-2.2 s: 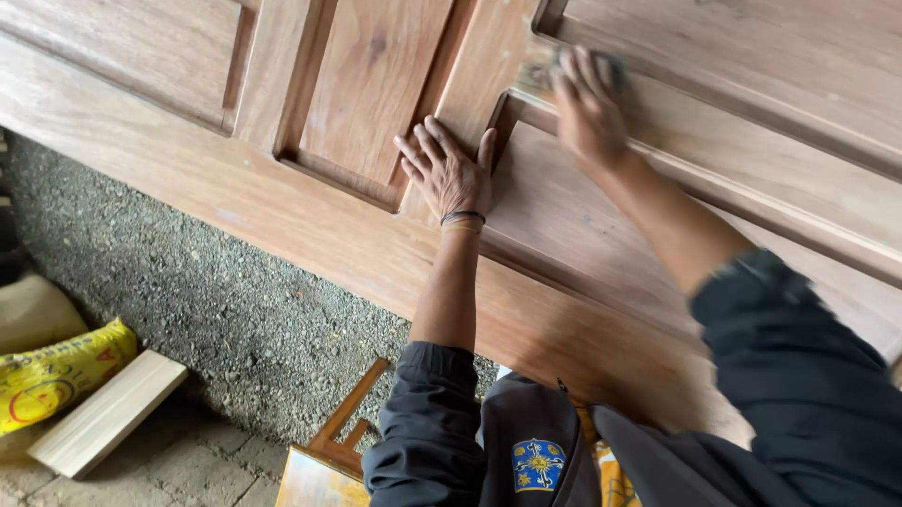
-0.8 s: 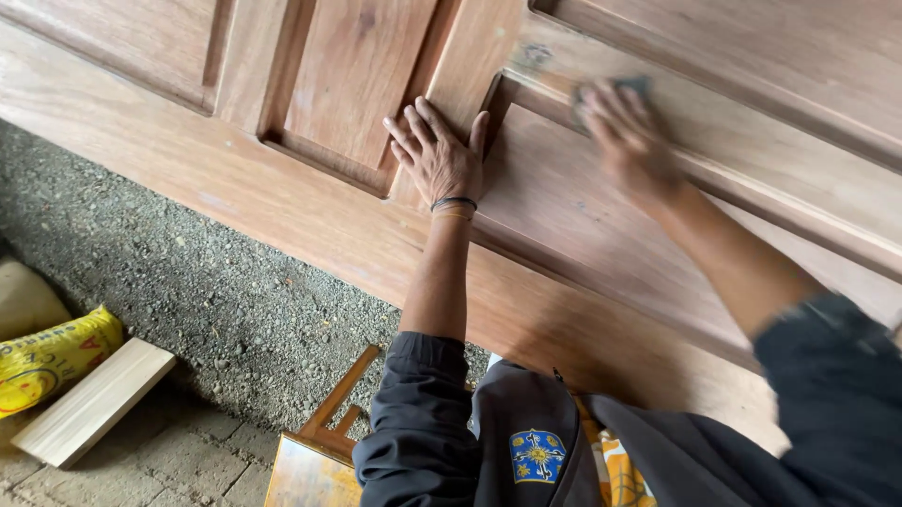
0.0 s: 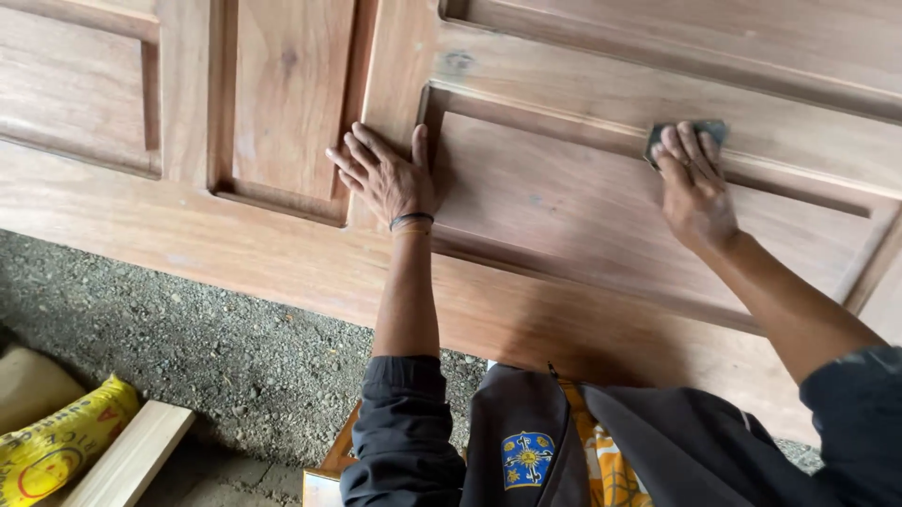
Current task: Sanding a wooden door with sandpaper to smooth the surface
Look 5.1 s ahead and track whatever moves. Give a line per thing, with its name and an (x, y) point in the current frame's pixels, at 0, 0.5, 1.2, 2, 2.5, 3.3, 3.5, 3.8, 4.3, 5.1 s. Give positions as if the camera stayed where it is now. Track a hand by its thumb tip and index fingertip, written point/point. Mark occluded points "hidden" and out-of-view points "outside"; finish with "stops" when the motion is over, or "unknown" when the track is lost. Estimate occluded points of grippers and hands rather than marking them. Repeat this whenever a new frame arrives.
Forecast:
dark gray folded sandpaper: (686, 141) (572, 92) (547, 85) (471, 60) (459, 35) (604, 124) (472, 78) (706, 139) (493, 91) (536, 90)
right hand: (656, 165)/(644, 146) (550, 101)/(538, 100) (530, 105)/(519, 98) (469, 82)/(452, 66) (457, 66)/(437, 42) (574, 145)/(565, 126) (462, 116)/(450, 99) (682, 153)/(679, 144) (484, 126)/(473, 103) (526, 116)/(513, 96)

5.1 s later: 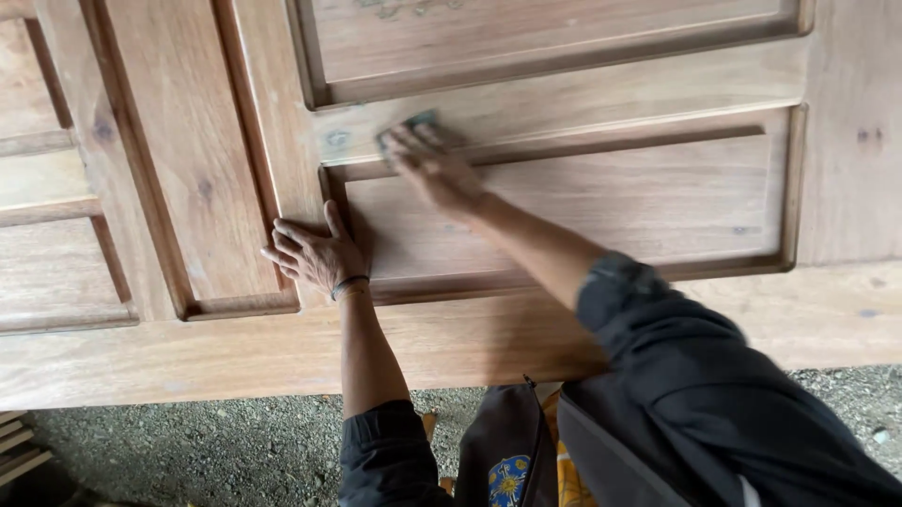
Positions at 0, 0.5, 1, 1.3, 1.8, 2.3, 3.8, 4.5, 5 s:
dark gray folded sandpaper: (409, 137) (509, 119) (594, 103) (662, 95) (420, 112) (585, 113) (327, 307) (287, 225) (276, 183)
left hand: (330, 206)/(273, 226) (505, 108)/(456, 80) (453, 130)/(408, 91) (338, 171)/(297, 150) (315, 223)/(278, 201) (324, 243)/(279, 216) (210, 298)/(184, 279) (157, 220)/(114, 199) (162, 212)/(112, 192)

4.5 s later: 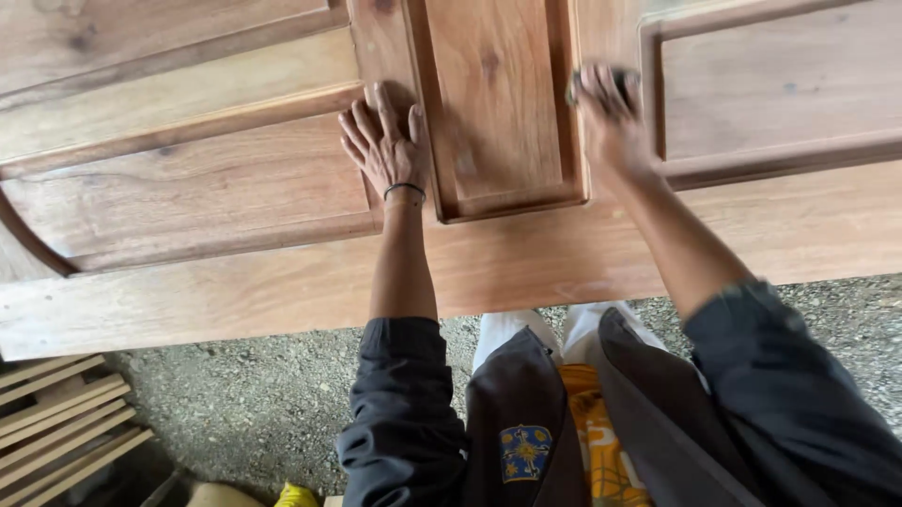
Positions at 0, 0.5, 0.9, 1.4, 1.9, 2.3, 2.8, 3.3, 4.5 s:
dark gray folded sandpaper: (602, 89) (597, 36) (620, 122) outside outside outside outside outside outside
right hand: (594, 112)/(576, 90) (582, 54)/(570, 33) (604, 140)/(592, 116) outside unknown

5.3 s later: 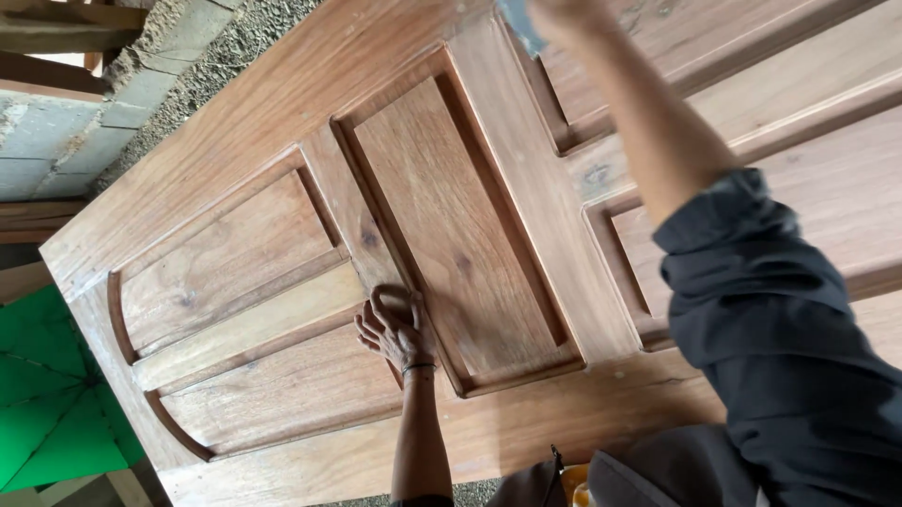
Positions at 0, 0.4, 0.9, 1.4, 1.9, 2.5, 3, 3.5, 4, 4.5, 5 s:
dark gray folded sandpaper: (523, 23) (531, 41) (532, 52) (592, 141) (561, 165) (530, 166) (563, 123) (567, 114) (538, 73) (553, 92) (597, 139)
right hand: (508, 29)/(515, 41) (509, 41)/outside (519, 37)/(536, 45) (563, 147)/(566, 129) (541, 150)/(566, 146) (513, 150)/(533, 148) (543, 102)/(566, 103) (554, 100)/(578, 105) (543, 85)/(554, 92) (552, 110)/(574, 114) (571, 155)/(575, 148)

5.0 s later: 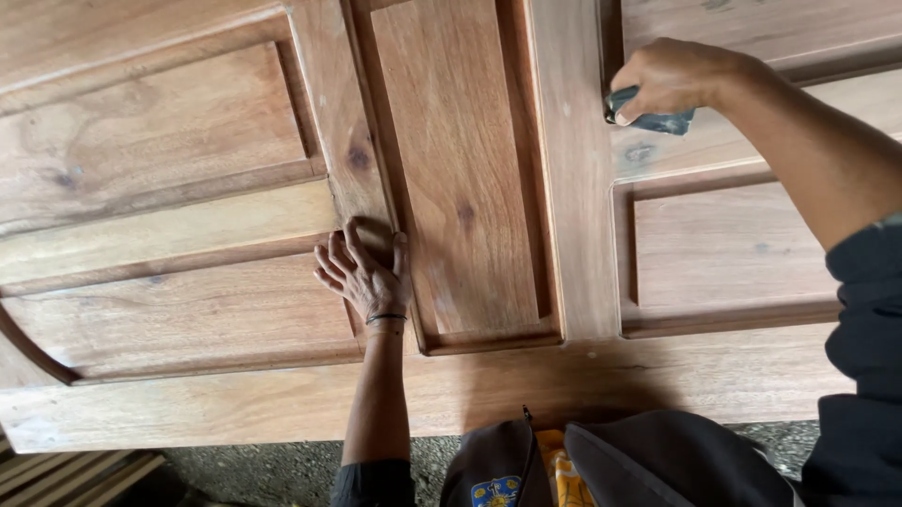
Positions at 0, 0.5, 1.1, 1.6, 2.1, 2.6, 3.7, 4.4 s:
dark gray folded sandpaper: (650, 113) (623, 109) (621, 108) (650, 98) (668, 95) (642, 96) (607, 143) (613, 303)
right hand: (618, 122)/(620, 116) (623, 117)/(624, 113) (625, 113)/(642, 117) (646, 109)/(648, 105) (660, 104)/(670, 108) (650, 102)/(654, 100) (596, 145)/(608, 115) (591, 317)/(582, 287)

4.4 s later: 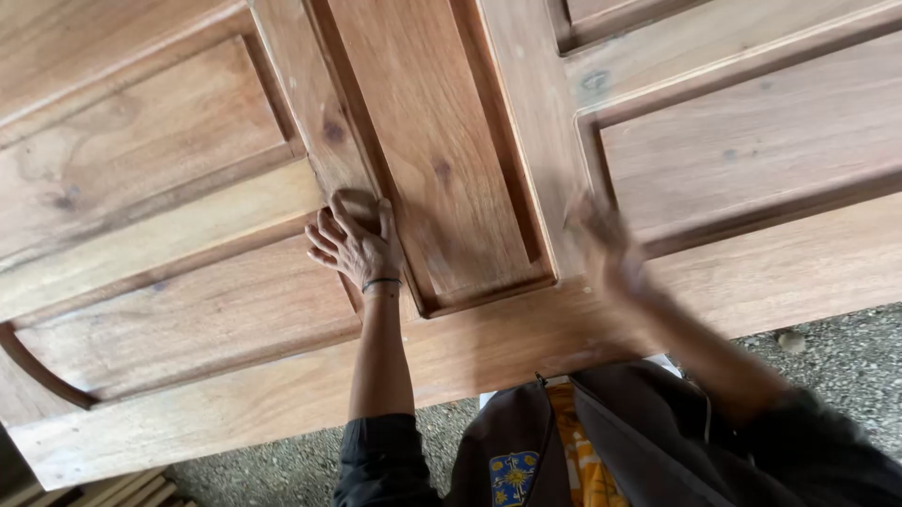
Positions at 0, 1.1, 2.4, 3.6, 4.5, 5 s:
dark gray folded sandpaper: (592, 221) (634, 299) outside hidden outside outside
left hand: (387, 205)/(333, 198) (390, 201)/(337, 193) (878, 299)/(869, 310) (777, 81)/(743, 32) (785, 79)/(753, 30) (793, 78)/(756, 29)
right hand: (573, 238)/(560, 213) (618, 308)/(616, 288) outside unknown

